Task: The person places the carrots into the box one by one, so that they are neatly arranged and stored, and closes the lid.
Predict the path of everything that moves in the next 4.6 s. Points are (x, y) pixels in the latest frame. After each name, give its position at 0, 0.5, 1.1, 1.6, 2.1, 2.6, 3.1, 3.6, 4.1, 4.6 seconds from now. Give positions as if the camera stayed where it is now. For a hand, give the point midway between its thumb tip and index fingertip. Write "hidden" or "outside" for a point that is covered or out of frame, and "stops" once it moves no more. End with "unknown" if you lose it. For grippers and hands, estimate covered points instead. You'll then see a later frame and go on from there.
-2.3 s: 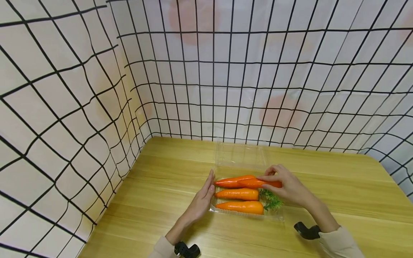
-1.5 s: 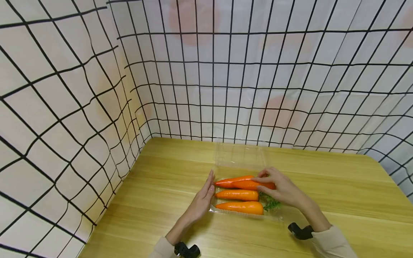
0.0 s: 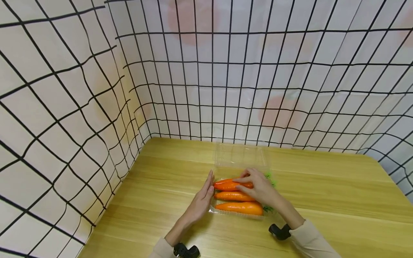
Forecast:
right hand: (237, 184) (237, 184) (245, 180) (262, 171) (277, 158) (281, 152) (277, 151) (274, 150) (276, 148) (281, 143)

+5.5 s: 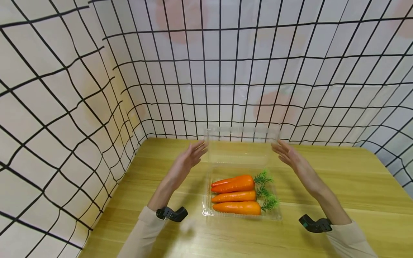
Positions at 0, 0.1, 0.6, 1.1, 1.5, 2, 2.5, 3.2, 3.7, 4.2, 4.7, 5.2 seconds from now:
left hand: (201, 142) (201, 144) (203, 157) (205, 162) (209, 167) (211, 175) (211, 181) (211, 183) (211, 183) (211, 185) stops
right hand: (285, 145) (286, 148) (286, 159) (284, 164) (282, 169) (276, 177) (273, 186) (272, 189) (272, 190) stops

